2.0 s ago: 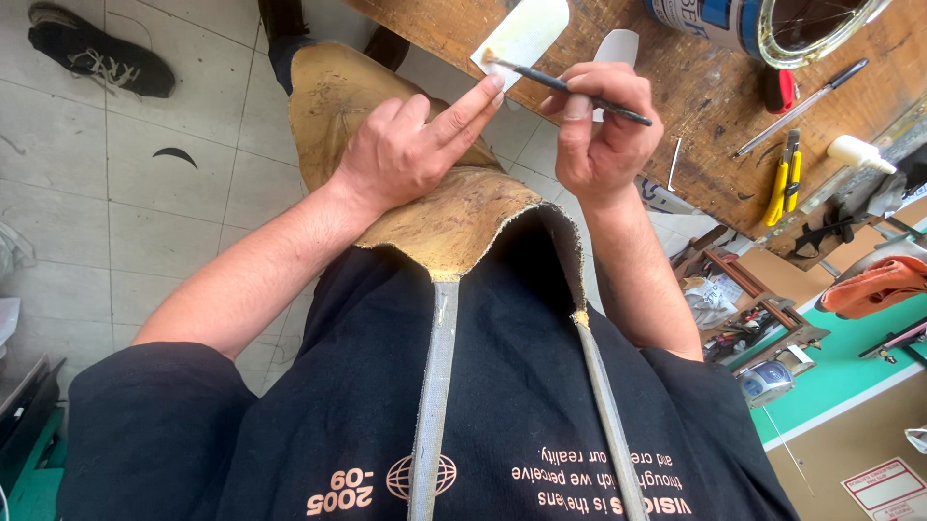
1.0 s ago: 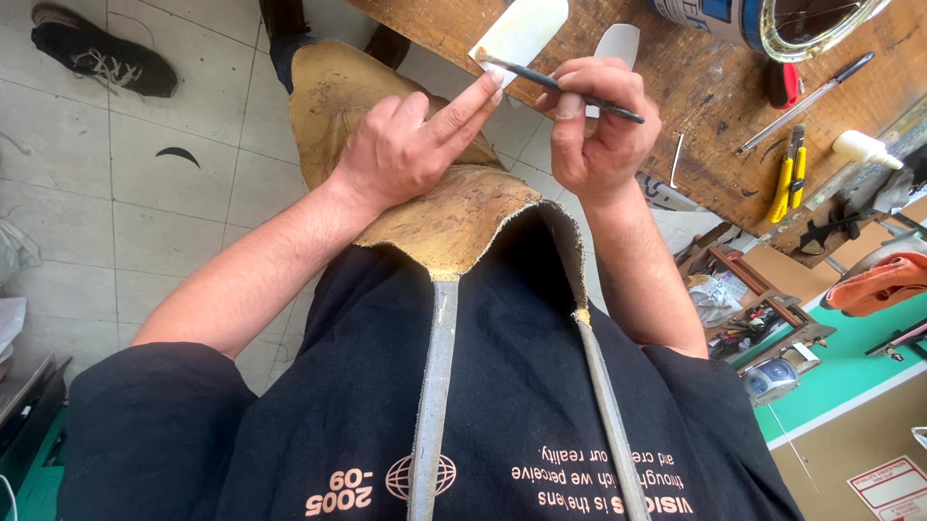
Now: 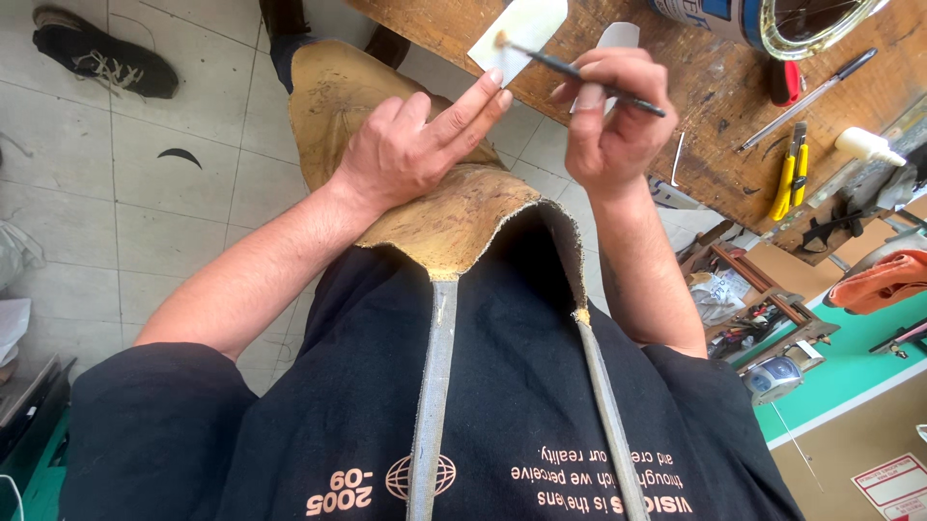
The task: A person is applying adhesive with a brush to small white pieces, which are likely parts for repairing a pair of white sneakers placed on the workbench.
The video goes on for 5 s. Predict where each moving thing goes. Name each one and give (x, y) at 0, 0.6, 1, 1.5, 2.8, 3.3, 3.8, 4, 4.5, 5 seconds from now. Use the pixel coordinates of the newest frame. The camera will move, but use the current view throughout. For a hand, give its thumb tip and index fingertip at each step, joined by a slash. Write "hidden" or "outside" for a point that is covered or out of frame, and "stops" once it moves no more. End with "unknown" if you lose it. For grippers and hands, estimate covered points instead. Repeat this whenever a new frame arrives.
black-handled glue brush: (581, 77) (568, 87) (575, 83) (780, 169) hidden (609, 96) (599, 81) (601, 71) (607, 64) (622, 71)
right hand: (599, 78)/(593, 75) (586, 86)/(578, 87) (600, 80)/(592, 76) (805, 185)/(798, 171) outside/(911, 235) (631, 118)/(627, 107) (619, 86)/(614, 76) (624, 79)/(614, 73) (619, 74)/(612, 71) (631, 81)/(624, 76)

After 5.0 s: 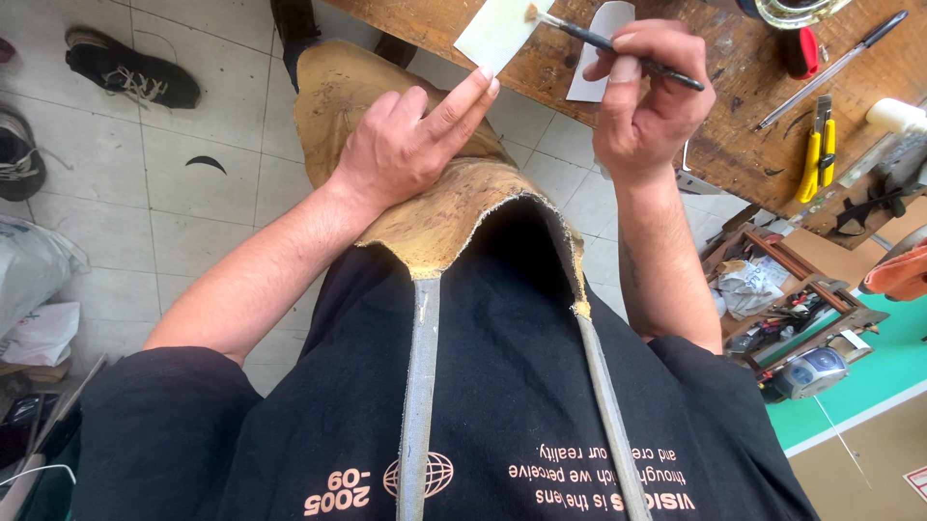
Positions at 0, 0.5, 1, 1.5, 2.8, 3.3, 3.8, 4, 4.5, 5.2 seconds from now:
black-handled glue brush: (614, 49) (614, 83) (903, 187) hidden hidden hidden hidden outside (598, 113) (576, 90)
left hand: (435, 112)/(491, 85) (433, 112)/(490, 89) (415, 115)/(464, 94) (432, 110)/(462, 106) (446, 111)/(455, 112) (443, 114)/(458, 112) (439, 112)/(452, 106) (442, 112)/(454, 107) (440, 111)/(449, 112) (441, 111)/(449, 113)
right hand: (624, 59)/(616, 54) (625, 87)/(618, 87) (911, 204)/(884, 180) outside unknown

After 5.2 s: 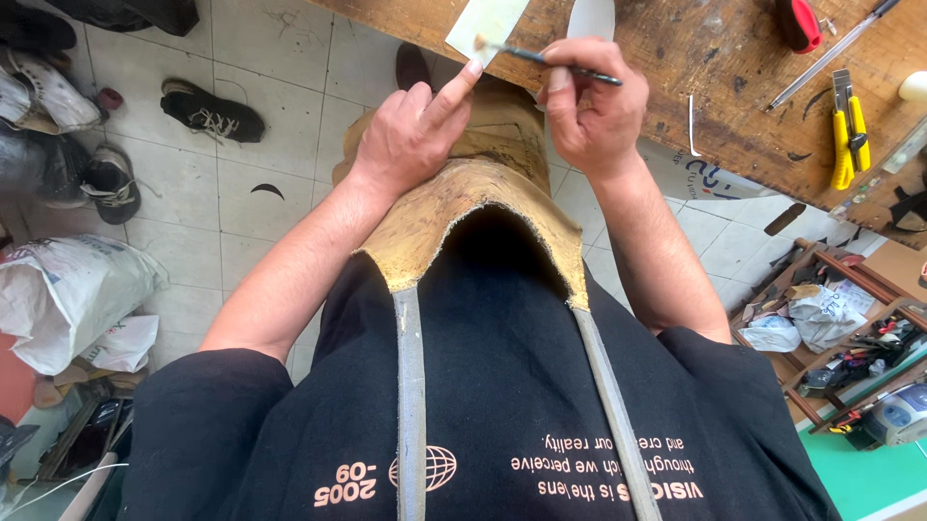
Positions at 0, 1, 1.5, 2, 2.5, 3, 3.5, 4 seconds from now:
black-handled glue brush: (549, 61) (575, 38) (550, 57) (557, 61) (561, 60) (595, 27) (567, 52) (593, 25)
right hand: (571, 61)/(561, 56) (576, 43)/(566, 43) (567, 51)/(557, 53) (567, 53)/(558, 57) (571, 59)/(562, 62) (601, 38)/(588, 32) (590, 49)/(579, 44) (596, 42)/(586, 37)

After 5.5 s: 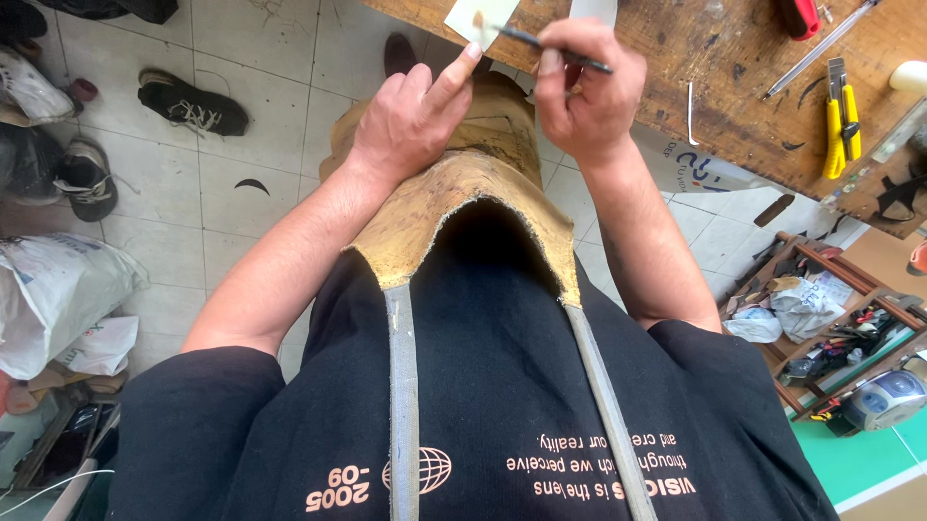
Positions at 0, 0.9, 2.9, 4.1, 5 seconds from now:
black-handled glue brush: (543, 45) (539, 51) hidden (531, 26) (529, 31)
right hand: (564, 36)/(556, 32) (545, 54)/(536, 53) outside (550, 21)/(541, 20) (550, 26)/(540, 24)

